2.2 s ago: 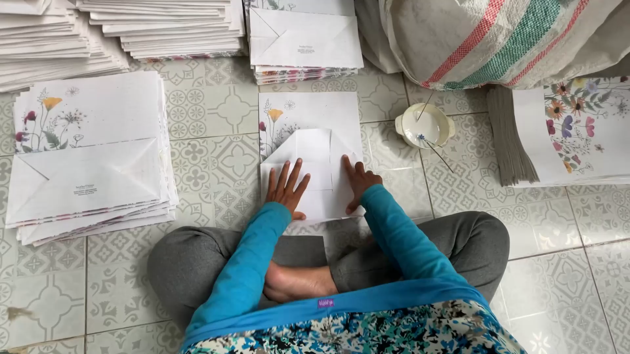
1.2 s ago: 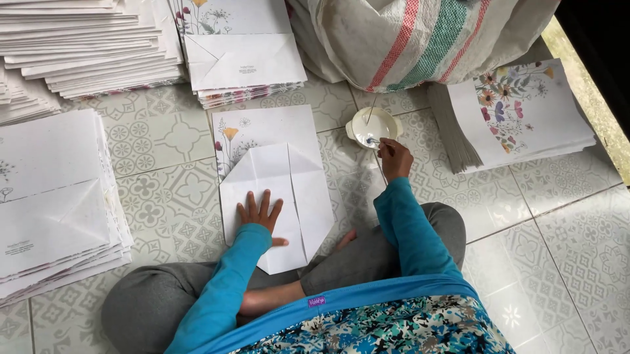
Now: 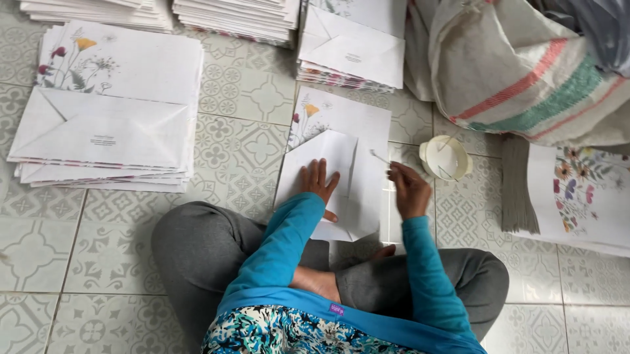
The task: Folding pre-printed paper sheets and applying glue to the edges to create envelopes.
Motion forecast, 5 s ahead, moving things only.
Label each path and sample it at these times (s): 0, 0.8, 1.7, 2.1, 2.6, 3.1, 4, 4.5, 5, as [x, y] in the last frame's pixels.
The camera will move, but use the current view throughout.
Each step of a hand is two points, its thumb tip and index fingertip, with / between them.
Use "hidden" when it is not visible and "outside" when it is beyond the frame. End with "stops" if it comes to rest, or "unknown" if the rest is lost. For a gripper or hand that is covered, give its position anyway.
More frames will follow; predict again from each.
thin glue brush with blue tip: [387, 163] [315, 153] [326, 147] [320, 150] [386, 133] [376, 143] [379, 146] [402, 170] [396, 167]
left hand: [321, 216]/[339, 172] [319, 202]/[331, 174] [316, 203]/[335, 172] [320, 201]/[334, 173] [325, 213]/[337, 168] [338, 219]/[337, 170] stops
right hand: [395, 171]/[393, 164] [320, 156]/[315, 150] [332, 148]/[326, 143] [326, 154]/[320, 149] [398, 135]/[395, 136] [385, 138]/[383, 143] [388, 143]/[385, 143] [408, 169]/[406, 172] [402, 168]/[398, 165]

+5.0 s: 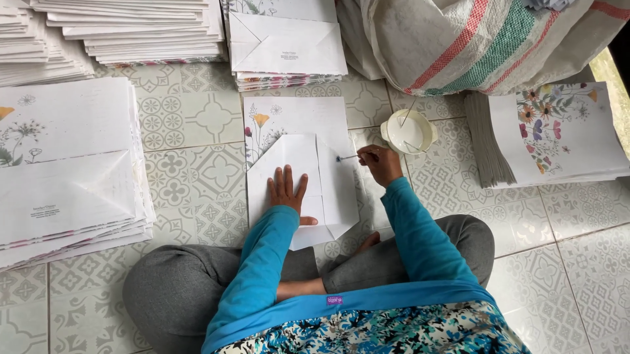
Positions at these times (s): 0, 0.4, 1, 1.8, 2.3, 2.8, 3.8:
thin glue brush with blue tip: [355, 156] [420, 135] [424, 145] [363, 208] [358, 216] [366, 206] [343, 235]
left hand: [317, 223]/[304, 174] [315, 220]/[302, 174] [306, 227]/[294, 184] stops
right hand: [364, 154]/[359, 153] [429, 134]/[426, 134] [425, 144]/[423, 142] [371, 204]/[369, 203] [361, 212]/[362, 216] [368, 204]/[367, 206] [346, 233]/[347, 235]

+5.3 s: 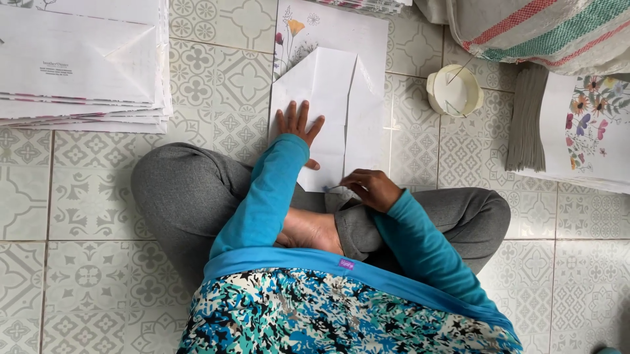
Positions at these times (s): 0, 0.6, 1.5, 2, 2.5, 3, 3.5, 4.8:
thin glue brush with blue tip: [344, 184] [309, 164] [303, 158] [303, 171] [310, 176] [304, 168] [318, 179] [469, 120]
left hand: [318, 168]/[322, 117] [286, 152]/[309, 120] [286, 133]/[315, 121] [284, 131]/[317, 122] [283, 131]/[317, 122] [283, 130]/[316, 121] [284, 130]/[314, 122] [302, 113]/[306, 97]
right hand: [349, 184]/[341, 183] [321, 168]/[310, 163] [312, 160]/[305, 159] [315, 175]/[310, 173] [323, 184]/[318, 181] [314, 174]/[309, 171] [331, 182]/[326, 182] [473, 129]/[471, 124]

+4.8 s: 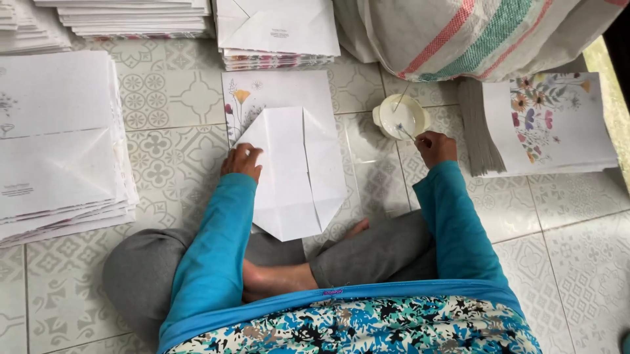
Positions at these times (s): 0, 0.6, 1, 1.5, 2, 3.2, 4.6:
white floral paper bag: [285, 152] [282, 151] [280, 152] [280, 148] [282, 146] [284, 134] [297, 55]
left hand: [260, 168]/[260, 153] [243, 168]/[255, 154] [258, 176]/[263, 161] [273, 177]/[284, 159] [270, 178]/[287, 164] [258, 198]/[256, 167] [226, 102]/[196, 70]
right hand: [419, 144]/[417, 139] [335, 160]/[326, 142] [311, 168]/[305, 153] [306, 174]/[288, 156] [345, 229]/[342, 224] [272, 196]/[268, 172] [356, 107]/[388, 71]

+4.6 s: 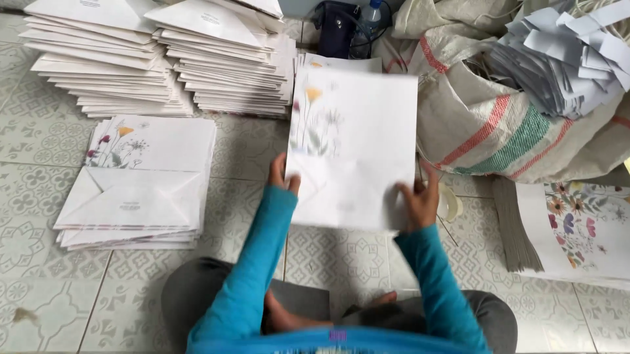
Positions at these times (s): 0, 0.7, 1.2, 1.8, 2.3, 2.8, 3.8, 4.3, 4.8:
thin glue brush with blue tip: [447, 230] [447, 230] [447, 230] [447, 230] [447, 230] [447, 230] [447, 230] [446, 188] [431, 200]
white floral paper bag: [352, 149] [323, 86] [338, 107] stops
white floral paper bag: [138, 172] [138, 172] [138, 172] [177, 191] [315, 170] [343, 211] [333, 210] [329, 215] [329, 215]
left hand: [297, 176]/[282, 154] [301, 124]/[291, 106] [170, 225]/[153, 215] [148, 245]/[136, 256] [257, 223]/[243, 209] [311, 248]/[307, 228] [350, 246]/[340, 209] [348, 228]/[338, 209] [348, 226]/[339, 208]
right hand: [394, 189]/[420, 165] [342, 116]/[360, 100] [201, 206]/[209, 201] [198, 201]/[207, 203] [364, 212]/[367, 213] [382, 246]/[388, 240] [428, 218]/[437, 226] [448, 195]/[448, 189] [429, 209]/[426, 203]

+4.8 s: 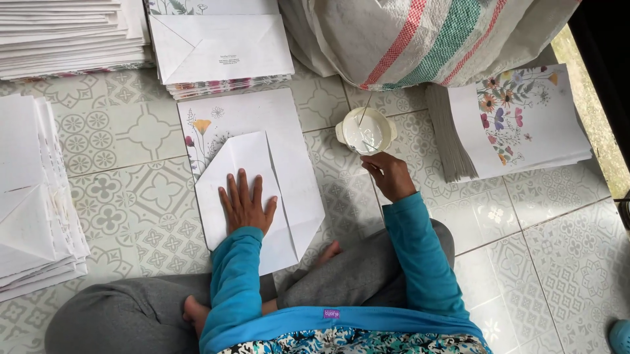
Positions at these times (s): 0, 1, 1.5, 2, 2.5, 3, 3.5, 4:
thin glue brush with blue tip: [368, 159] [376, 152] [265, 164] [226, 158] [214, 190] [234, 154] [235, 155] [288, 135]
white floral paper bag: [252, 177] [250, 179] [241, 182] [230, 182] [229, 182] [230, 180] [230, 182] [236, 181]
right hand: [366, 164]/[362, 157] [374, 154]/[373, 154] [277, 163]/[274, 157] [238, 154]/[238, 151] [220, 191]/[213, 192] [241, 157]/[235, 153] [245, 157]/[238, 154] [296, 133]/[295, 129]

